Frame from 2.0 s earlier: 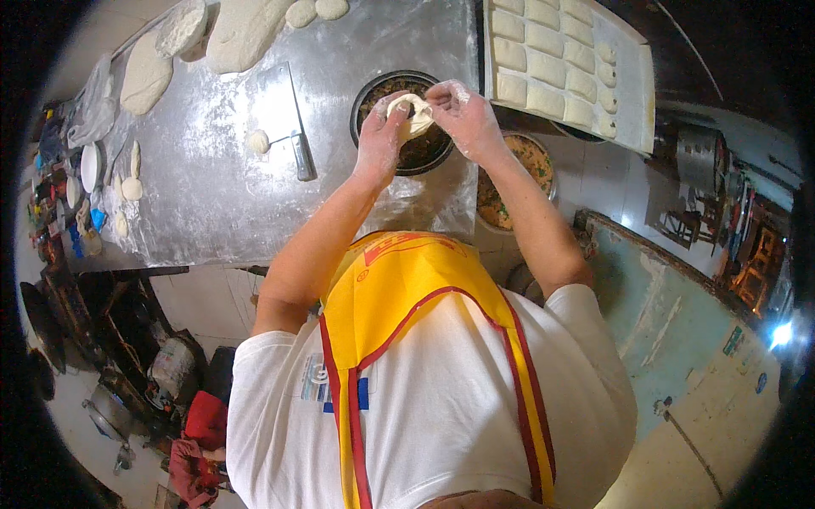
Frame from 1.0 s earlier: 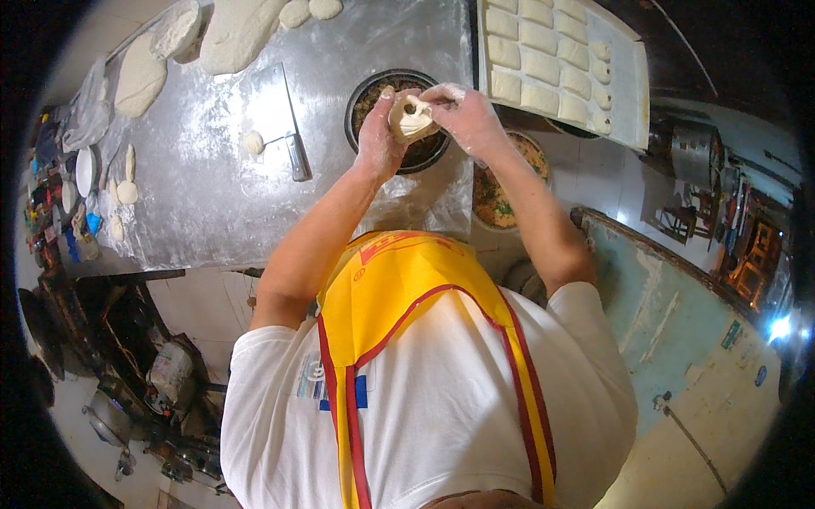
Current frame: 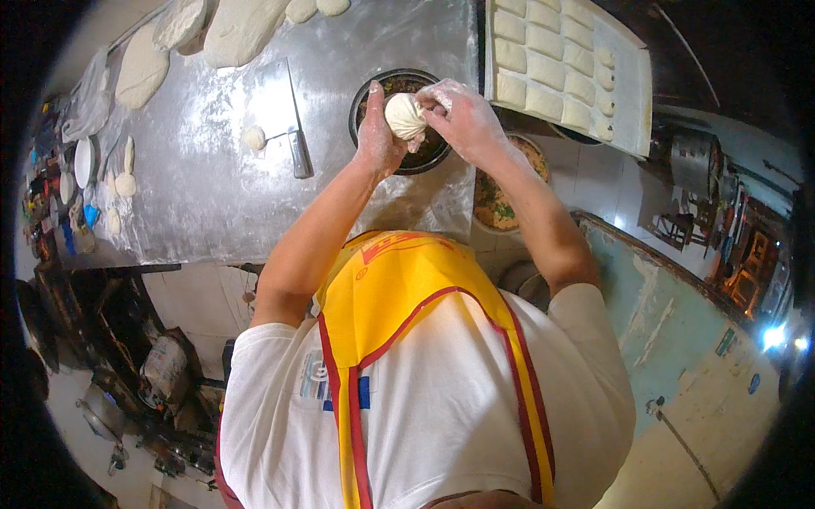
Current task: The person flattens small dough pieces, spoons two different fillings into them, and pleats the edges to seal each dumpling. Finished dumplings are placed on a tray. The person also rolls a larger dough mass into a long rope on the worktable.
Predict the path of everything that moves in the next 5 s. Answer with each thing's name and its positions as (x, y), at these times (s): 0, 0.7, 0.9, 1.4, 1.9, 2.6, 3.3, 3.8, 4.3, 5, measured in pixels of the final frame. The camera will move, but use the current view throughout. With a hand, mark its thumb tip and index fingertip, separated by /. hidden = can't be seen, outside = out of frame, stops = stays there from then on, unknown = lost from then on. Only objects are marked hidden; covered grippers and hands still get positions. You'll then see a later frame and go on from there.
pleated dumpling with dark filling: (405, 116) (381, 117) (357, 142) (343, 158) (348, 154) (365, 136) (367, 126) (340, 145) (346, 148) (383, 123)
left hand: (369, 85)/(420, 100) (346, 86)/(393, 88) (327, 114)/(365, 116) (314, 134)/(349, 135) (320, 130)/(356, 130) (337, 115)/(371, 112) (339, 108)/(373, 102) (311, 130)/(343, 121) (319, 131)/(351, 125) (354, 103)/(388, 99)
right hand: (425, 112)/(424, 101) (395, 116)/(388, 100) (415, 119)/(411, 109) (407, 136)/(412, 130) (414, 135)/(416, 130) (426, 106)/(424, 105) (422, 113)/(421, 113) (421, 129)/(424, 126) (417, 129)/(419, 125) (408, 119)/(406, 115)

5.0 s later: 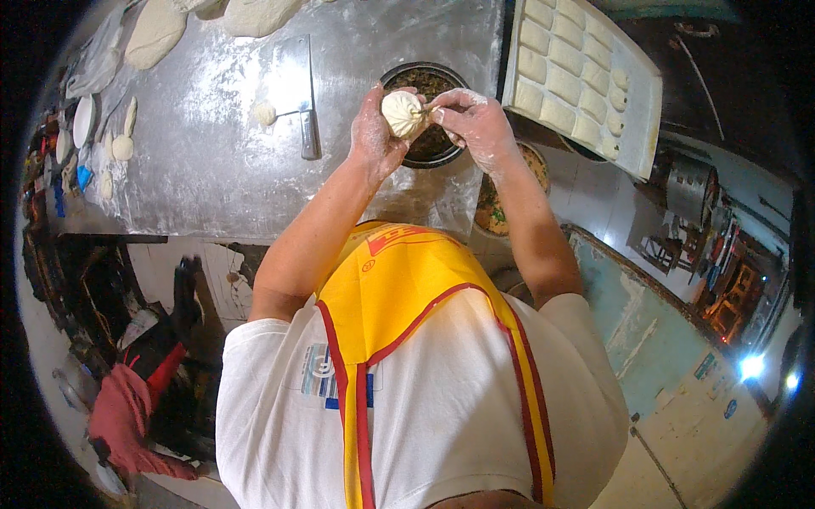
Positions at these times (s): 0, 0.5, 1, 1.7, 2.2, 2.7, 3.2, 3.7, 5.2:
pleated dumpling with dark filling: (404, 113) (407, 109) (407, 107) (406, 110) (380, 113) (391, 120) (429, 150) (540, 114) (616, 149)
left hand: (376, 89)/(411, 90) (379, 84)/(416, 86) (378, 83)/(413, 84) (376, 85)/(412, 86) (351, 90)/(392, 88) (359, 91)/(402, 95) (410, 93)/(458, 115) (509, 72)/(531, 117) outside
right hand: (432, 113)/(430, 108) (431, 112)/(431, 106) (431, 112)/(428, 104) (447, 108)/(442, 88) (450, 107)/(443, 89) (420, 137)/(402, 117) (428, 177)/(425, 125) (551, 121)/(545, 97) (639, 129)/(630, 121)

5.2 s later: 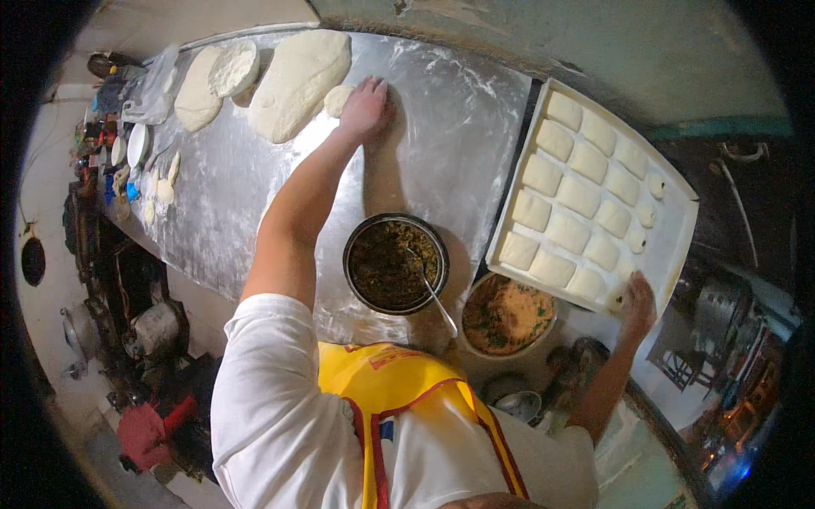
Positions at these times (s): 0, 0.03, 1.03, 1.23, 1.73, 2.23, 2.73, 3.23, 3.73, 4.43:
pleated dumpling with dark filling: (619, 300) (618, 301) (603, 311) (603, 311) (603, 311) (603, 311) (603, 311) (603, 311) hidden hidden
dough piece / orange-filled dumpling: (371, 102) (370, 106) (341, 301) (346, 301) (343, 291) (334, 306) (333, 301) (320, 313) (386, 383) (443, 380)
metal spoon: (433, 291) (433, 291) (433, 291) (433, 291) (433, 291) (433, 291) (435, 280) (441, 270) (508, 342) (526, 345)
left hand: (383, 107)/(384, 81) (383, 110)/(383, 84) (368, 302)/(363, 270) (375, 308)/(372, 272) (284, 287)/(287, 271) (322, 291)/(339, 290) (333, 302)/(342, 289) (319, 315)/(334, 295) (382, 387)/(395, 371) (445, 378)/(447, 373)
right hand: (650, 280)/(645, 266) (645, 293)/(640, 280) (410, 348)/(410, 334) (388, 333)/(389, 326) (350, 291)/(356, 273) (340, 304)/(341, 291) (440, 294)/(458, 289) (443, 296)/(451, 284) (498, 361)/(506, 349) (530, 360)/(529, 352)

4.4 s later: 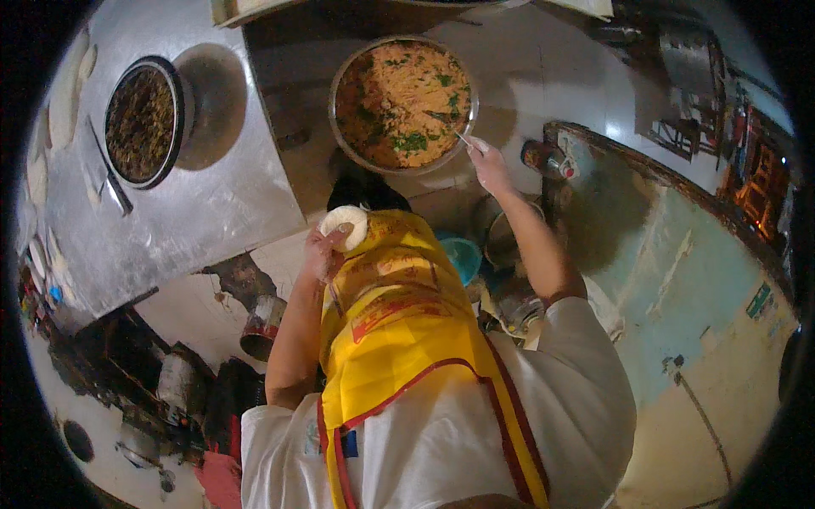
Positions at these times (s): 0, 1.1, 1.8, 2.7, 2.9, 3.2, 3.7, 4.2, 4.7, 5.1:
dough piece / orange-filled dumpling: (344, 228) (350, 164) (342, 148) (375, 122) (373, 127) (361, 129) (372, 117) (377, 121) (403, 147) (407, 152)
metal spoon: (455, 131) (420, 108) (423, 104) (437, 107) (432, 74) (424, 114) (411, 127) (422, 108) (420, 107) hidden
left hand: (344, 223)/(349, 215) (347, 162)/(346, 153) (341, 146)/(338, 138) (382, 117)/(381, 111) (378, 124)/(379, 121) (363, 127)/(363, 119) (368, 111)/(375, 105) (374, 120)/(378, 110) (399, 141)/(404, 128) (413, 153)/(416, 128)
right hand: (471, 147)/(467, 140) (429, 126)/(429, 121) (436, 116)/(434, 109) (457, 123)/(448, 110) (442, 97)/(433, 79) (436, 127)/(430, 110) (434, 146)/(425, 138) (443, 118)/(440, 110) (428, 132)/(424, 129) (436, 136)/(434, 127)

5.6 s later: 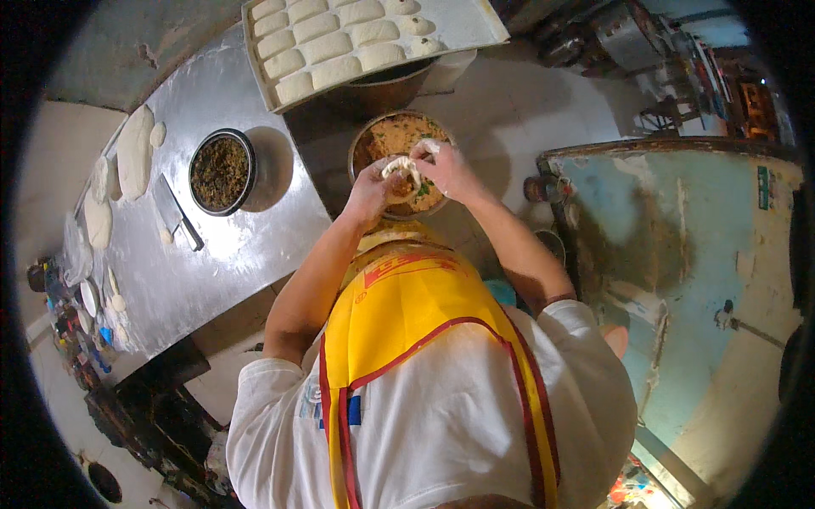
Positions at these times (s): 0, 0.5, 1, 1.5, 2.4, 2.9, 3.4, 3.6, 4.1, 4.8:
dough piece / orange-filled dumpling: (401, 177) (397, 174) (387, 185) (389, 178) (390, 174) (392, 168) (396, 169) (400, 171) (398, 170) (385, 166)
left hand: (402, 173)/(408, 165) (385, 163)/(399, 158) (382, 175)/(391, 163) (385, 171)/(391, 161) (385, 166)/(390, 153) (388, 162)/(392, 149) (393, 162)/(398, 150) (396, 162)/(404, 151) (361, 143)/(399, 143) (348, 146)/(389, 143)
right hand: (414, 162)/(415, 157) (415, 161)/(415, 158) (400, 175)/(402, 169) (400, 172)/(401, 164) (403, 162)/(402, 156) (408, 158)/(409, 153) (409, 160)/(408, 154) (408, 161)/(406, 152) (407, 159)/(403, 148) (403, 155)/(402, 146)

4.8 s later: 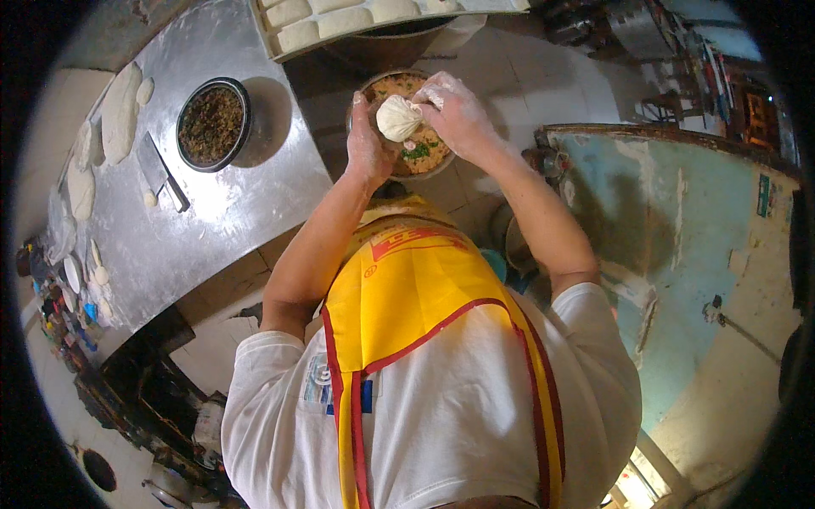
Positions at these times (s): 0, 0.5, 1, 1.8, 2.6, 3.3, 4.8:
dough piece / orange-filled dumpling: (397, 118) (402, 118) (443, 93) (470, 2) (472, 0) (472, 0) hidden
small round dough piece: (145, 90) (145, 90) (145, 90) (145, 90) (145, 90) (171, 133) (252, 221)
left hand: (356, 96)/(401, 97) (363, 89)/(409, 87) (414, 61)/(453, 74) (317, 173)/(291, 151) (157, 134)/(148, 124) (181, 128)/(174, 117) (236, 233)/(234, 224)
right hand: (417, 108)/(416, 100) (419, 113)/(415, 102) (447, 109)/(437, 66) (470, 8)/outside (467, 113)/(463, 117) (387, 161)/(386, 158) (260, 214)/(258, 206)

